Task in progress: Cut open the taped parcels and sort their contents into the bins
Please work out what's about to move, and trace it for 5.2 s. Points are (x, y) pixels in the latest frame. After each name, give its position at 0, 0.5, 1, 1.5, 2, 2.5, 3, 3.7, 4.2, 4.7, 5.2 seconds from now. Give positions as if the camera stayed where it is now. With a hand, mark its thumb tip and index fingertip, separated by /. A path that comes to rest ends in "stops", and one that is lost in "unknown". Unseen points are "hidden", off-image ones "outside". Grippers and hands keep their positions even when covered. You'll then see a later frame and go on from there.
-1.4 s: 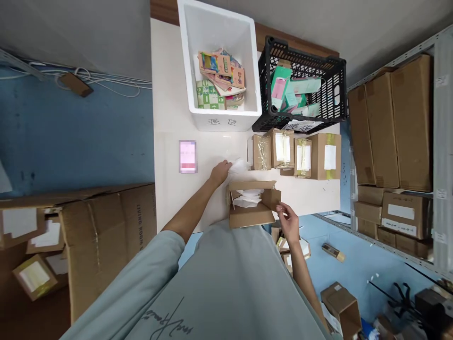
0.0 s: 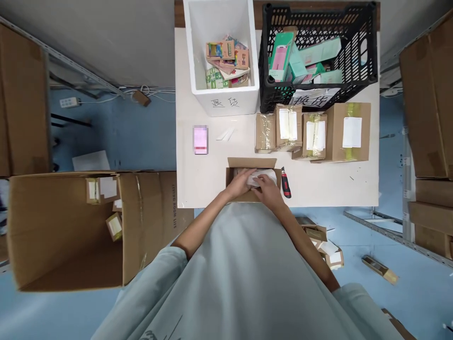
open cardboard box: (252, 179) (252, 179) (252, 179) (252, 179) (252, 179) (268, 191) (332, 245) (340, 294) hidden hidden hidden
translucent white packing wrap: (260, 178) (248, 176) (253, 178) (253, 178) (253, 178) (267, 189) (327, 240) hidden hidden hidden hidden
small narrow taped parcel: (265, 132) (265, 132) (265, 132) (265, 132) (265, 132) (265, 132) (265, 132) (265, 132) (265, 132) (265, 132) (252, 155)
left hand: (249, 184)/(258, 171) (223, 137)/(220, 128) (223, 139)/(223, 139) (242, 181)/(245, 180) (215, 177)/(215, 170) (238, 180)/(248, 178) (336, 233)/(329, 228) (377, 287)/(364, 279) (301, 205)/(296, 200) (258, 155)/(253, 147) (238, 171)/(235, 155)
right hand: (254, 187)/(252, 180) (255, 180)/(253, 174) (283, 183)/(282, 183) (283, 183)/(281, 182) (282, 179)/(278, 180) (289, 207)/(290, 199) (346, 273)/(337, 262) (366, 308)/(358, 300) (323, 206)/(319, 199) (272, 154)/(272, 149) (250, 177)/(251, 173)

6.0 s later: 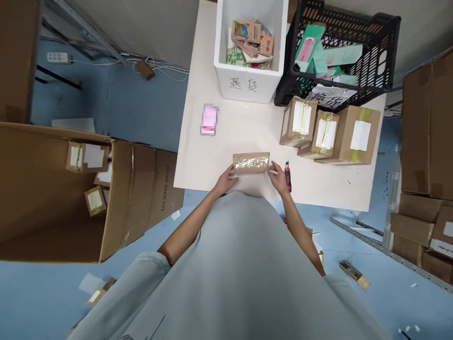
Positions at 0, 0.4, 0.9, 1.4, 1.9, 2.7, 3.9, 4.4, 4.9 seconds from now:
small narrow taped parcel: (251, 163) (251, 178) (252, 170) (254, 171) (258, 172) (257, 173) (248, 172) (256, 173) (258, 171)
left hand: (239, 178)/(236, 163) (239, 183)/(235, 174) (242, 180)/(238, 175) (240, 183)/(238, 178) (245, 186)/(241, 176) (243, 173)/(240, 168) (235, 177)/(232, 172) (242, 172)/(237, 170) (240, 168)/(237, 165)
right hand: (267, 169)/(269, 161) (269, 182)/(267, 177) (265, 180)/(265, 176) (269, 180)/(268, 173) (278, 179)/(277, 171) (272, 172)/(270, 170) (261, 183)/(259, 183) (269, 174)/(269, 172) (276, 175)/(274, 174)

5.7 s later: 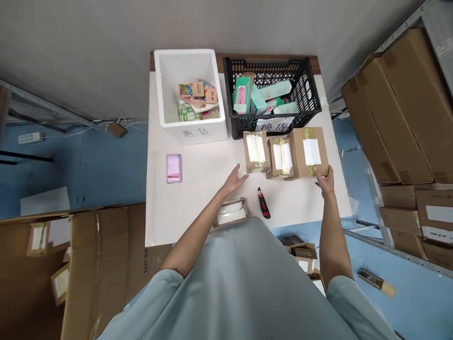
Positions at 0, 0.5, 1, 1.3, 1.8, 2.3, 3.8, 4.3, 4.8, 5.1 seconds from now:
red and black utility knife: (263, 203) (263, 203) (261, 205) (253, 205) (215, 226) (206, 225) (242, 217) (255, 209) (239, 210) (231, 210)
tall taped parcel with white label: (256, 150) (246, 151) stops
short taped parcel with white label: (281, 158) (272, 157) stops
large parcel with yellow tape: (310, 152) (301, 154) stops
left hand: (248, 175)/(242, 166) (246, 174)/(241, 165) (213, 204)/(211, 197) (214, 219)/(213, 211) (214, 217)/(216, 211) (215, 218)/(216, 210) (216, 218)/(218, 212) (225, 215)/(224, 206) (238, 208)/(232, 196) (237, 209)/(232, 196)
right hand: (313, 168)/(326, 164) (305, 171)/(315, 166) (260, 203)/(267, 195) (257, 202)/(257, 193) (227, 217)/(227, 212) (221, 217)/(225, 213) (245, 212)/(243, 211) (255, 206)/(250, 204) (249, 205)/(247, 199) (241, 208)/(240, 199)

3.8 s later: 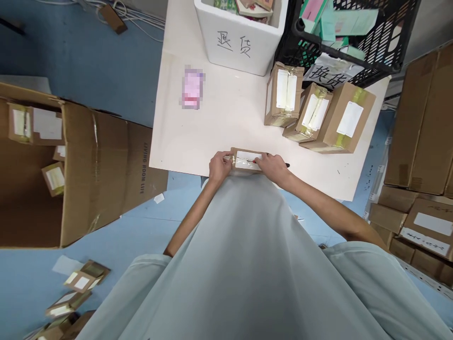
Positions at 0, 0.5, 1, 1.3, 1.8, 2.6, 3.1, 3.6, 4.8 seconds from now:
red and black utility knife: (270, 160) (283, 157) (270, 151) (260, 150) (258, 155) (225, 170) (225, 176) (246, 169) (267, 165)
small narrow taped parcel: (247, 161) (247, 158) (241, 154) (241, 154) (240, 154) (242, 153) (242, 154) (241, 153) (240, 157)
left hand: (229, 160)/(232, 154) (240, 159)/(240, 150) (256, 156)/(251, 143) (254, 157)/(251, 143) (257, 156)/(252, 142) (228, 153)/(226, 151) (227, 152)/(225, 150) (224, 150)/(224, 148) (217, 170)/(219, 162)
right hand: (265, 162)/(260, 161) (275, 160)/(267, 157) (271, 156)/(269, 150) (262, 157)/(260, 148) (265, 162)/(263, 157) (232, 169)/(230, 168) (234, 176)/(233, 171) (250, 168)/(249, 162) (258, 161)/(260, 163)

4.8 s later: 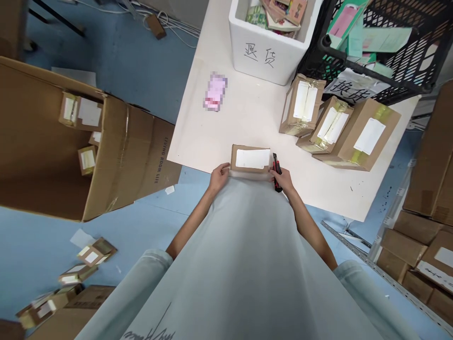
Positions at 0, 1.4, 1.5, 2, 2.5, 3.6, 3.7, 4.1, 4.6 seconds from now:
red and black utility knife: (277, 172) (249, 162) (250, 163) (286, 168) (295, 169) (276, 172) (277, 173) (273, 178) (252, 172)
small narrow taped parcel: (251, 161) (250, 162) (250, 162) (257, 164) stops
left hand: (228, 170)/(230, 163) (233, 165)/(237, 155) (233, 165)/(237, 155) (237, 166)/(241, 157) (267, 168)/(271, 158) (267, 169)/(273, 163) (267, 169)/(274, 163) (248, 157)/(250, 151) (245, 158)/(245, 157)
right hand: (268, 167)/(270, 169) (252, 163)/(248, 160) (256, 163)/(253, 163) (285, 169)/(280, 168) (293, 168)/(290, 170) (280, 179)/(279, 169) (280, 181)/(279, 172) (271, 182)/(269, 173) (249, 174)/(247, 167)

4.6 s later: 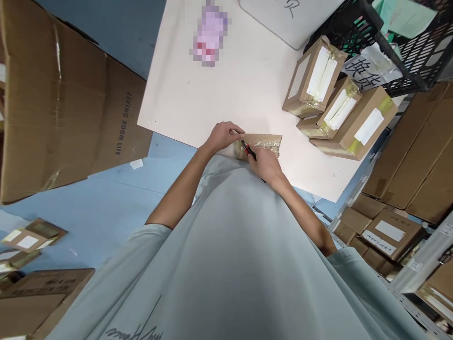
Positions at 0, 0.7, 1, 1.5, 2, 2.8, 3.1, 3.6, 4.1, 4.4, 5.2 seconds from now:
red and black utility knife: (251, 152) (247, 162) (287, 143) (279, 141) (280, 137) (277, 158) (277, 158) (277, 158) hidden hidden hidden
small narrow taped parcel: (258, 146) (260, 147) (259, 147) (256, 146) (250, 136) (252, 137) (254, 135) (250, 138) (253, 138) (250, 134) (253, 132)
left hand: (245, 136)/(244, 134) (242, 137)/(244, 136) (241, 137)/(239, 133) (245, 135)/(238, 134) (236, 134)/(234, 124) (230, 135)/(232, 124) (237, 147)/(249, 137) (236, 156)/(241, 155) (237, 136)/(237, 112) (228, 128)/(231, 107) (234, 131)/(245, 117)
right hand: (252, 155)/(247, 146) (252, 166)/(245, 165) (286, 149)/(288, 136) (280, 145)/(275, 142) (269, 139)/(264, 134) (271, 126)/(267, 131) (271, 123)/(266, 124) (269, 125)/(267, 124) (267, 139)/(271, 126) (264, 142)/(269, 128) (272, 136)/(271, 126)

